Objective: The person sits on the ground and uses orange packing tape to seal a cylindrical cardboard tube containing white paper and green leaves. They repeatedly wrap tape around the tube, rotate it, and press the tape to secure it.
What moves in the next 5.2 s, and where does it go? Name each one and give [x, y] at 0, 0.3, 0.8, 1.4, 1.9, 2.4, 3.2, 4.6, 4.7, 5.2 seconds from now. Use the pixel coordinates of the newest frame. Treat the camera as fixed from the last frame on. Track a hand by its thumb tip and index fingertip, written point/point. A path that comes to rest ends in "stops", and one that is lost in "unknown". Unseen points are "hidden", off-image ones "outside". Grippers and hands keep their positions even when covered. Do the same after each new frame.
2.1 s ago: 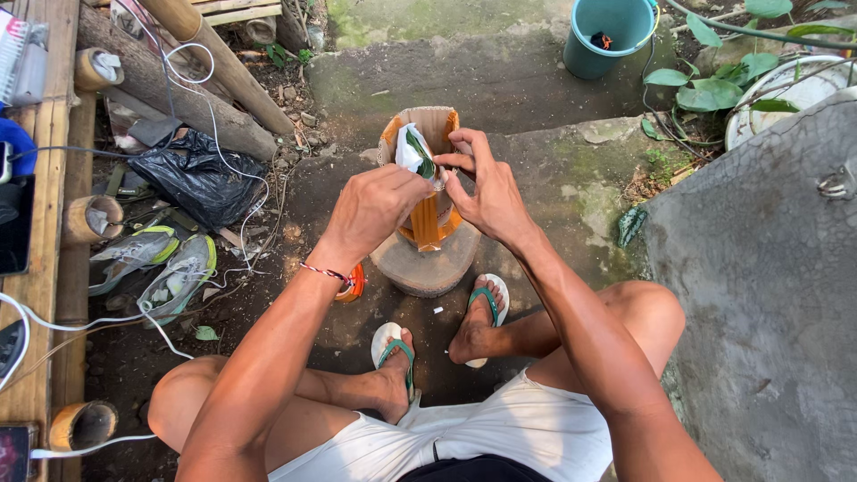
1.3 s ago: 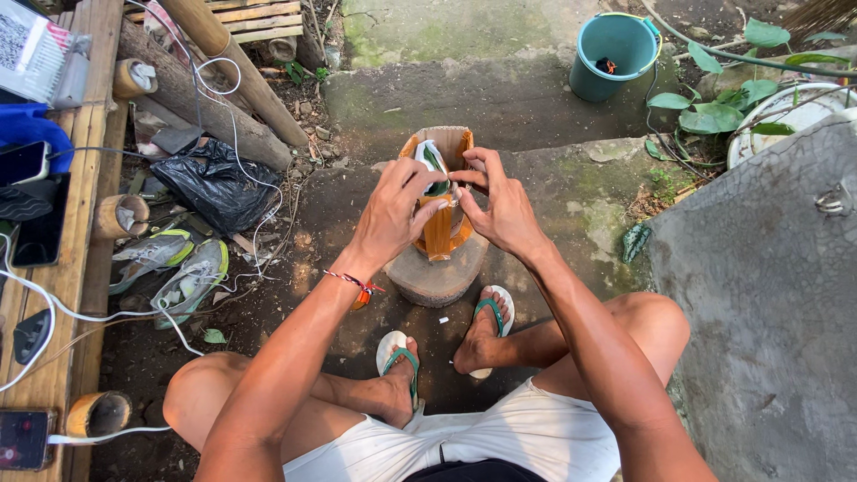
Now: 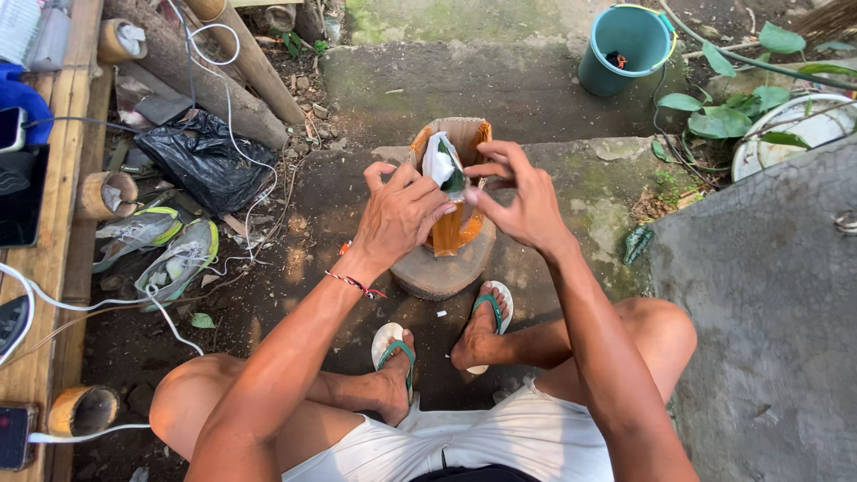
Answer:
cardboard tube with wrapped plant: [451, 183] [448, 179] [446, 173] [448, 180] [460, 192] [465, 192] [476, 204] [467, 190] [470, 186] [460, 176]
left hand: [450, 210]/[442, 204] [456, 211]/[446, 207] [450, 209]/[441, 201] [397, 174]/[423, 175] [415, 206]/[414, 182] [411, 197]/[426, 181] [420, 208]/[435, 183] [440, 235]/[428, 201] [443, 231]/[430, 196] [405, 195]/[403, 165]
right hand: [463, 196]/[479, 145] [432, 213]/[485, 121] [434, 240]/[493, 158] [431, 235]/[457, 175] [507, 221]/[486, 197] [443, 245]/[477, 208] [517, 208]/[497, 188] [442, 248]/[467, 205] [449, 244]/[465, 208] [503, 207]/[476, 172]

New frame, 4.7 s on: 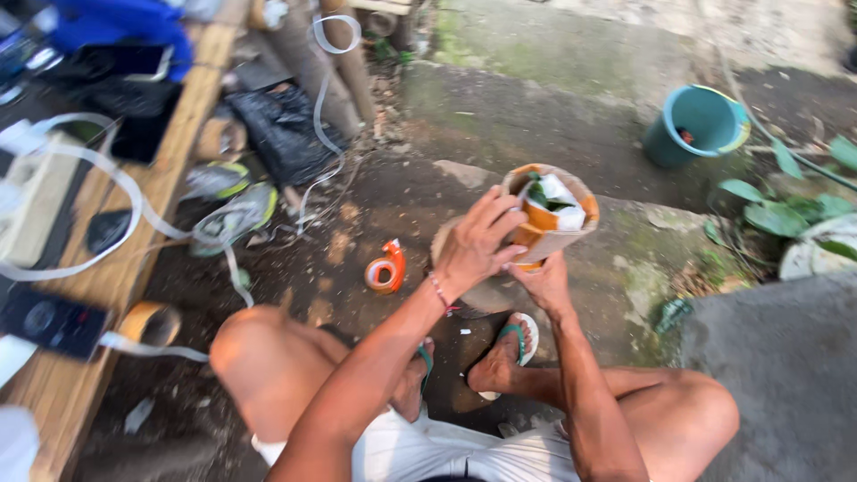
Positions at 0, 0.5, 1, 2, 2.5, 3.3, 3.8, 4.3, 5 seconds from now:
cardboard tube with wrapped plant: [546, 216] [539, 204] [549, 207] [521, 228] [521, 228] [521, 228] [521, 228] [521, 228] [518, 219]
orange packing tape dispenser: [387, 269] [387, 269] [387, 269] [386, 273] [397, 292] [482, 404] [492, 409] [461, 371] [458, 362]
left hand: [521, 250]/[522, 216] [494, 210]/[492, 182] [505, 221]/[492, 192] [401, 293]/[387, 279] [405, 273]/[389, 287] [470, 452]/[457, 411] [473, 452]/[462, 414] [445, 398]/[447, 383] [447, 385]/[448, 372]
right hand: [507, 265]/[530, 235] [577, 243]/[553, 204] [573, 241]/[545, 203] [689, 377]/[715, 357] [649, 357]/[673, 336] [568, 361]/[540, 334] [579, 327]/[572, 325] [532, 238]/[539, 230] [509, 255]/[513, 245]

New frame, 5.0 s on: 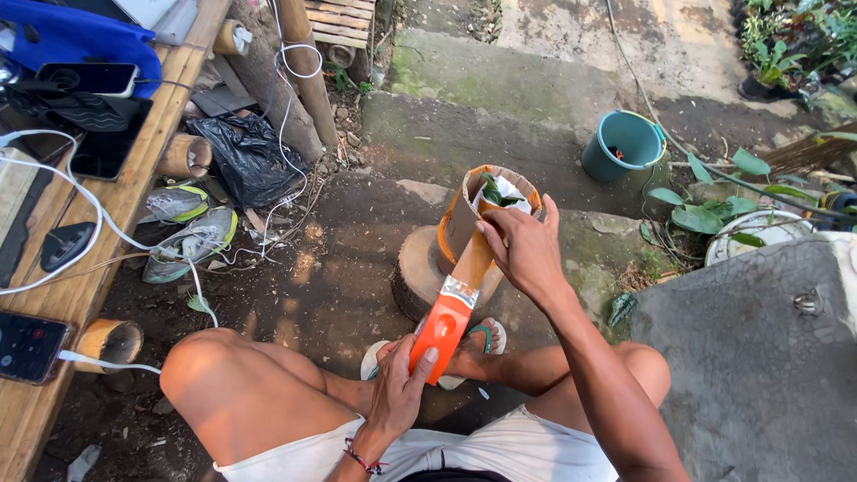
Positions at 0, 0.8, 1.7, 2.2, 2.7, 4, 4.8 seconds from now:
cardboard tube with wrapped plant: [485, 212] [485, 216] [488, 222] [491, 222] [486, 225] [503, 232] [508, 240]
orange packing tape dispenser: [441, 333] [452, 288] [439, 296] [436, 304] [419, 258] stops
left hand: [432, 351]/[431, 346] [443, 296]/[443, 297] [438, 299]/[429, 305] [428, 288]/[435, 310] [439, 283]/[429, 278] [458, 238]/[448, 228] [468, 232]/[455, 215]
right hand: [482, 227]/[485, 220] [472, 231]/[526, 195] [449, 262]/[503, 224] [454, 265]/[512, 233] [449, 258]/[484, 232] [560, 232]/[536, 222] [566, 238]/[536, 228]

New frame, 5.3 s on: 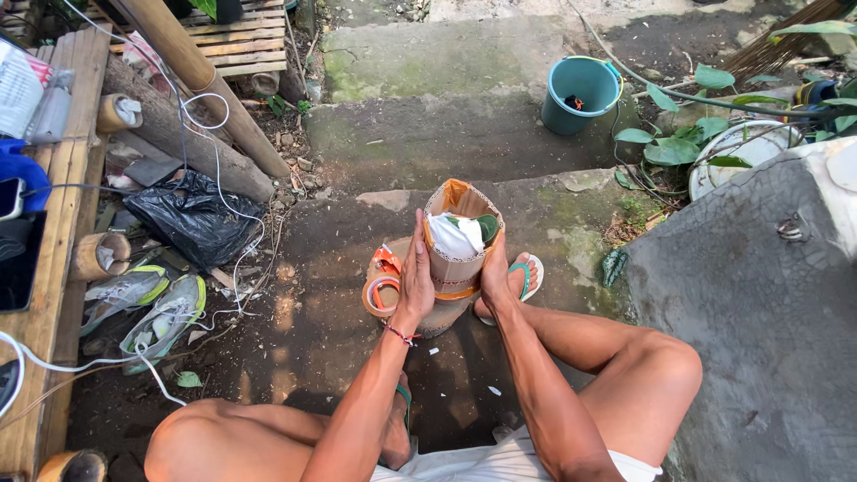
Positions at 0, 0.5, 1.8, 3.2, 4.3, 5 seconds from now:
cardboard tube with wrapped plant: [459, 242] [455, 242] [453, 244] [435, 250] [428, 247] [429, 245]
orange packing tape dispenser: [382, 285] [382, 285] [381, 288] [423, 369] [418, 360] [426, 344]
left hand: [417, 243]/[417, 212] [416, 242]/[426, 223] [415, 309]/[395, 298] [409, 408]/[405, 387] [411, 382]/[412, 368] [418, 361]/[419, 363]
right hand: [501, 233]/[479, 226] [500, 231]/[475, 221] [436, 297]/[493, 234] [478, 299]/[455, 316] [439, 251]/[448, 229] [420, 265]/[425, 255]

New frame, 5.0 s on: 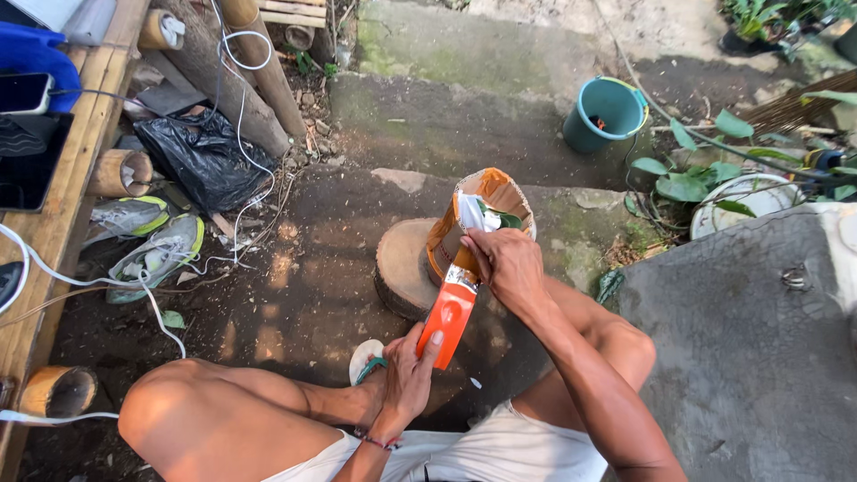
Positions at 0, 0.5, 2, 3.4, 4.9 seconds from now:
cardboard tube with wrapped plant: [479, 222] [486, 218] [478, 223] [459, 239] [506, 347]
orange packing tape dispenser: [447, 320] [431, 319] [412, 243] [404, 266] [404, 266]
left hand: [438, 334]/[433, 338] [420, 335]/[420, 339] [421, 265]/[409, 245] [411, 239]/[431, 230] [452, 294]/[478, 298]
right hand: [466, 241]/[470, 233] [468, 241]/[470, 227] [454, 291]/[505, 245] [524, 297]/[502, 280] [467, 429]/[514, 350]

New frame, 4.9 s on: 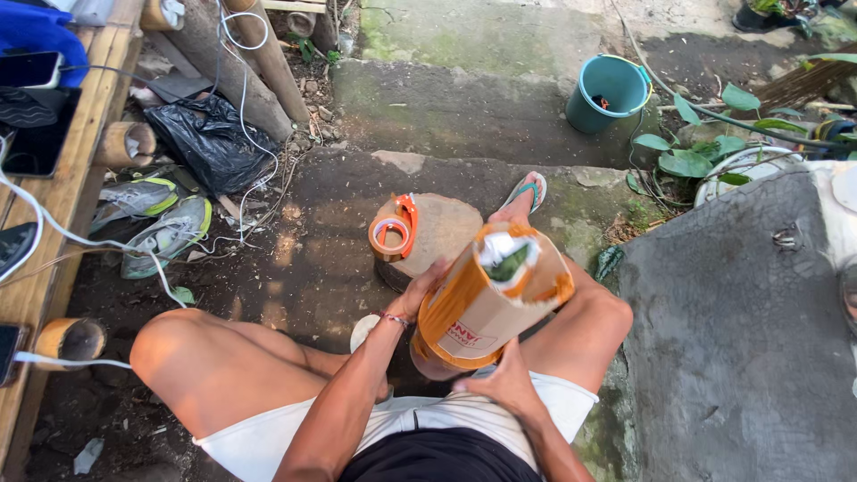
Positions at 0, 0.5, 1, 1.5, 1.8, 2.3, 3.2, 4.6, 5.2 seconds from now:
cardboard tube with wrapped plant: [486, 300] [469, 208] [466, 199] [468, 205] [468, 205] [468, 205] [459, 194] [465, 192] [474, 204]
orange packing tape dispenser: [394, 230] [394, 230] [384, 214] [375, 250] [401, 290] [419, 308] [413, 264] [410, 280] [413, 282]
left hand: [437, 259]/[466, 263] [410, 183]/[431, 201] [405, 249]/[394, 231] [380, 262]/[373, 267] [398, 326]/[388, 307] [421, 348]/[409, 330] [424, 287]/[422, 281] [414, 292]/[415, 296] [420, 288]/[418, 298]
right hand: [454, 383]/[499, 308] [442, 266]/[476, 229] [432, 252]/[476, 224] [430, 288]/[475, 252] [475, 281]/[448, 276] [459, 277]/[450, 276] [468, 197]/[484, 191] [455, 209]/[461, 198] [430, 250]/[490, 224]

